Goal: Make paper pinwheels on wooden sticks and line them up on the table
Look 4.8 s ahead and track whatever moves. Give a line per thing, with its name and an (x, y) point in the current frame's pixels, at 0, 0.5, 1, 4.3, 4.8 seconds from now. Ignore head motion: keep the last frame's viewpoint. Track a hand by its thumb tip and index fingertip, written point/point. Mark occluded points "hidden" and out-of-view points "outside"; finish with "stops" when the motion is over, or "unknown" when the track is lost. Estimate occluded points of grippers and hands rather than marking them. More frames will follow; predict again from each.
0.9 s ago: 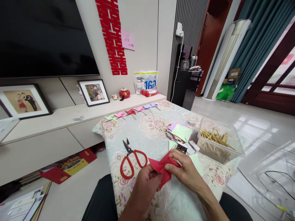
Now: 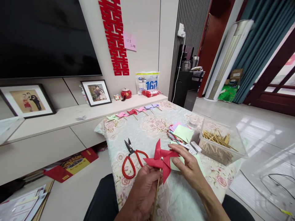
red paper pinwheel on wooden stick: (161, 161) (144, 144) (143, 137) (162, 103) (163, 103)
left hand: (166, 173)/(164, 170) (153, 156)/(151, 158) (147, 146)/(146, 147) unknown
right hand: (173, 157)/(169, 147) (157, 176)/(157, 180) (157, 170)/(161, 174) (162, 105)/(164, 103) unknown

